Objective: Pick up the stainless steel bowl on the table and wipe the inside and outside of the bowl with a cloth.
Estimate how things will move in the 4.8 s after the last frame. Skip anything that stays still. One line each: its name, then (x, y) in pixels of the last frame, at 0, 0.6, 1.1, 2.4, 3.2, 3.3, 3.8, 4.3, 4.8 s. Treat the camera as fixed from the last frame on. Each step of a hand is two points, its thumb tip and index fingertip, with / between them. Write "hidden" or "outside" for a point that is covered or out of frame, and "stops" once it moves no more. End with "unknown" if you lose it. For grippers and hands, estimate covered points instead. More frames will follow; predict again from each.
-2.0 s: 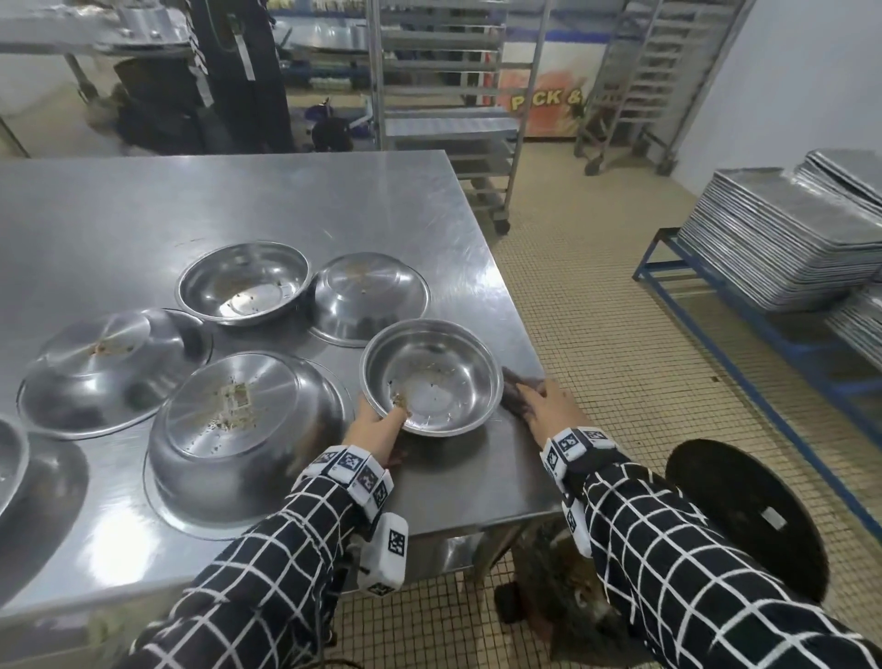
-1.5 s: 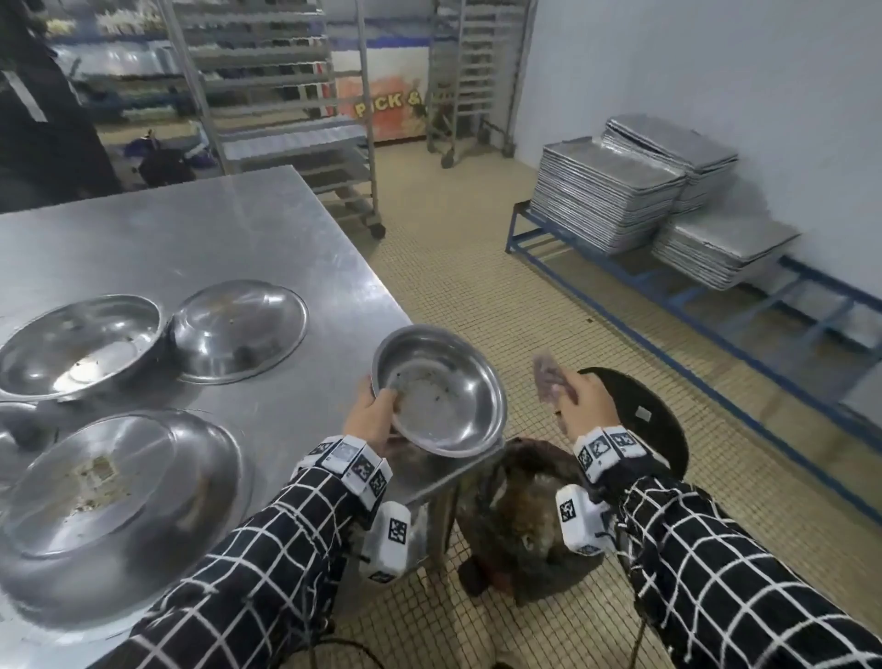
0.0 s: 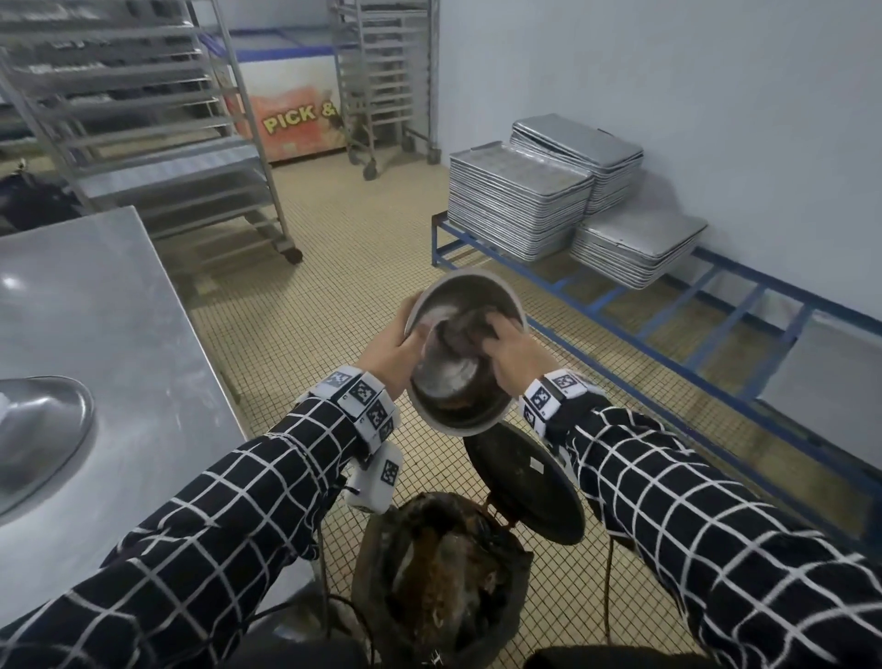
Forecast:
small stainless steel bowl: (464, 350) (420, 335) (405, 331) (404, 302) (394, 273) (397, 270) (387, 301) (389, 282) (365, 303)
grey-brown cloth: (469, 332) (427, 385) (396, 334) (379, 357) (370, 324) (364, 326) (442, 273) (463, 296) (428, 310)
left hand: (429, 312)/(432, 291) (396, 317)/(401, 287) (381, 298)/(390, 280) (362, 286)/(367, 263) (346, 259)/(349, 236) (350, 257)/(353, 233) (340, 275)/(347, 263) (375, 318)/(321, 275) (323, 287)/(312, 277)
right hand: (486, 356)/(475, 340) (436, 386)/(425, 379) (398, 352)/(376, 337) (402, 371)/(382, 363) (377, 343)/(372, 313) (364, 342)/(356, 310) (428, 299)/(446, 263) (447, 297)/(447, 302) (406, 318)/(411, 318)

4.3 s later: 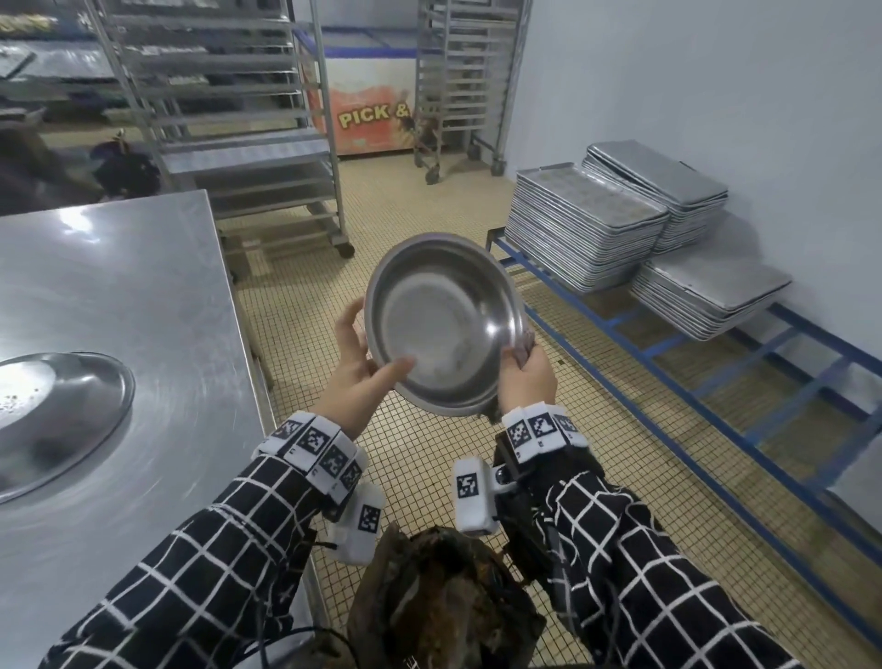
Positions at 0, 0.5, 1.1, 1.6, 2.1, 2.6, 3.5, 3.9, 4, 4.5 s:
small stainless steel bowl: (445, 323) (415, 343) (442, 332) (434, 373) (428, 382) (403, 326) (414, 338) (412, 361) (420, 368) (424, 388)
grey-brown cloth: (522, 348) (483, 360) (403, 383) (483, 342) (502, 350) (495, 352) (401, 386) (460, 362) (473, 333) (496, 361)
left hand: (424, 368)/(373, 307) (373, 324)/(363, 306) (393, 309)/(400, 291) (385, 334)/(393, 322) (393, 347)/(376, 322) (372, 356)/(347, 328) (359, 298)/(373, 281) (362, 317)/(379, 305) (366, 323)/(383, 327) (382, 355)/(367, 335)
right hand: (505, 346)/(503, 350) (457, 367)/(462, 364) (394, 399)/(383, 364) (476, 376)/(479, 332) (490, 357)/(489, 360) (484, 349)/(474, 362) (399, 408)/(376, 378) (455, 386)/(445, 349) (464, 364)/(463, 319) (487, 369)/(485, 370)

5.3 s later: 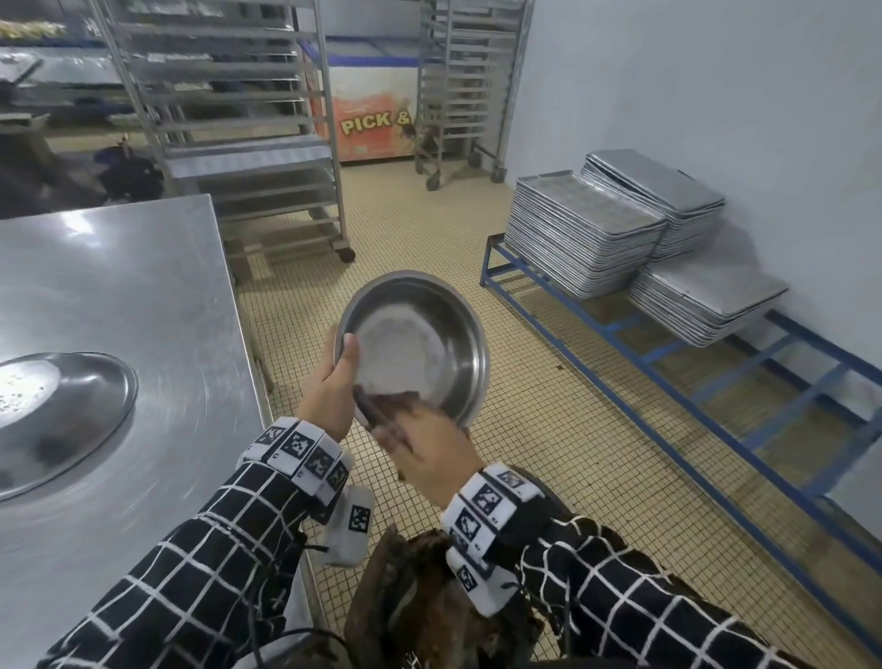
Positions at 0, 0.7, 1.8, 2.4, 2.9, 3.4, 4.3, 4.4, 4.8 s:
small stainless steel bowl: (412, 352) (410, 373) (432, 398) (441, 343) (429, 398) (445, 340) (432, 380) (437, 366) (445, 400)
grey-brown cloth: (390, 407) (446, 395) (504, 348) (526, 363) (509, 355) (525, 365) (522, 375) (525, 377) (526, 369)
left hand: (351, 331)/(357, 322) (361, 325)/(380, 318) (381, 354)/(394, 370) (398, 359)/(415, 369) (366, 351)/(395, 380) (418, 375)/(426, 388) (361, 357)/(396, 374) (378, 360)/(397, 371) (390, 364)/(406, 384)
right hand: (377, 426)/(369, 396) (441, 420)/(425, 391) (493, 349)/(484, 345) (513, 358)/(509, 360) (496, 356)/(489, 361) (510, 360)/(510, 358) (509, 372)/(503, 371) (513, 376)/(509, 371) (510, 371)/(504, 364)

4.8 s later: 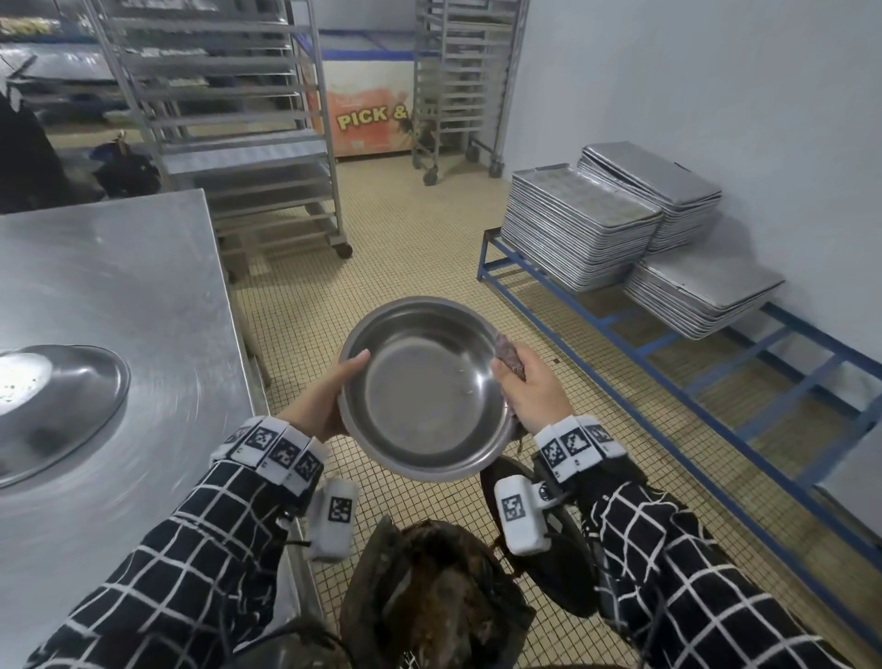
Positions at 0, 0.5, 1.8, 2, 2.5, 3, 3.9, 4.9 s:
small stainless steel bowl: (429, 388) (389, 349) (432, 373) (434, 371) (437, 371) (428, 365) (417, 427) (434, 411)
grey-brown cloth: (509, 356) (474, 376) (452, 359) (458, 320) (442, 332) (465, 357) (439, 354) (514, 381)
left hand: (373, 352)/(391, 372) (337, 331)/(344, 338) (375, 333)/(393, 352) (376, 326)/(398, 337) (376, 329)/(398, 338) (365, 327)/(387, 338) (399, 348)/(414, 368) (374, 352)/(391, 366)
right hand: (493, 358)/(487, 351) (470, 380)/(463, 353) (437, 388)/(452, 336) (465, 343)/(482, 299) (425, 368)/(437, 313) (442, 388)/(462, 338) (430, 380)/(434, 356) (519, 378)/(497, 376)

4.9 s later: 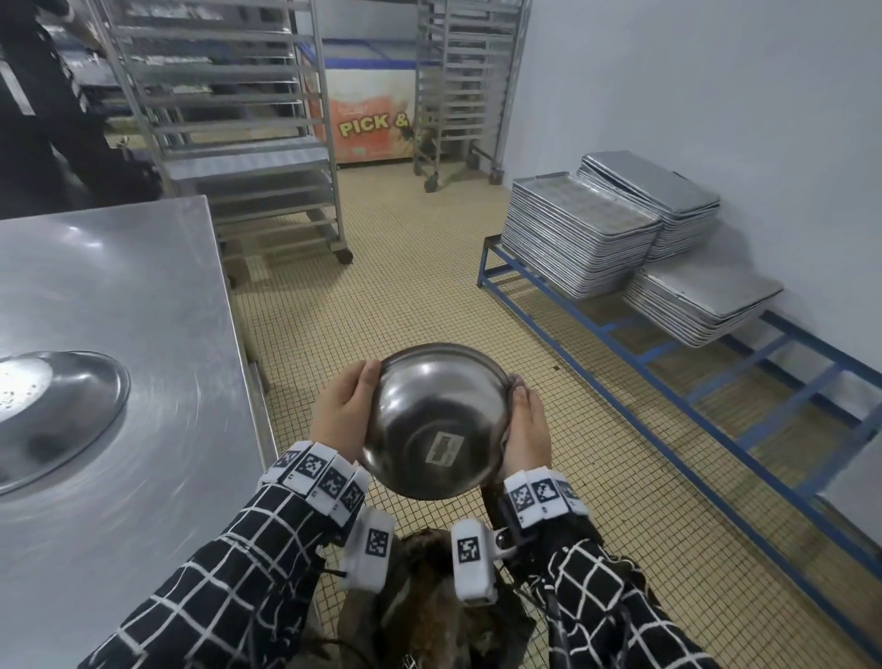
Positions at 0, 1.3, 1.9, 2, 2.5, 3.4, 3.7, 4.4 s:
small stainless steel bowl: (436, 421) (432, 427) (437, 414) (437, 414) (448, 454) (441, 422) (442, 417) (452, 460)
grey-brown cloth: (515, 390) (484, 397) (508, 401) (502, 397) (474, 383) (487, 381) (480, 347) (467, 381)
left hand: (376, 361)/(392, 375) (387, 360)/(395, 394) (368, 353)/(387, 378) (363, 356)/(381, 376) (417, 392)/(422, 406) (393, 366)/(407, 391) (395, 362)/(413, 386) (424, 404)/(431, 416)
right hand: (521, 387)/(498, 385) (478, 411)/(487, 374) (509, 381)/(488, 381) (513, 387)/(492, 392) (476, 379)/(462, 389) (478, 404)/(489, 365) (480, 374)/(479, 344) (474, 384)/(471, 390)

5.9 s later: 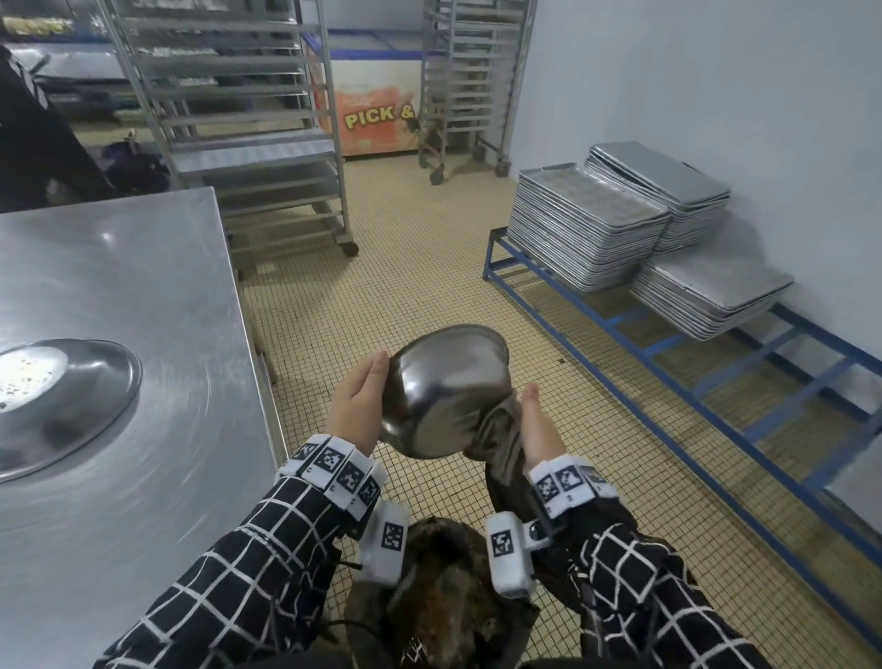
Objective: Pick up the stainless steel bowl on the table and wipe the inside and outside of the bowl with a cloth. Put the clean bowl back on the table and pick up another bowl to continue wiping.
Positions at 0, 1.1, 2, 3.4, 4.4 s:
small stainless steel bowl: (445, 390) (144, 516) (94, 487) (103, 516) (103, 516)
grey-brown cloth: (498, 433) (259, 544) (171, 473) outside (188, 361)
left hand: (384, 350)/(408, 386) (23, 599)/(23, 578) outside outside outside
right hand: (532, 377)/(485, 410) (217, 494)/(220, 483) (147, 468)/(167, 448) outside (176, 374)/(196, 381)

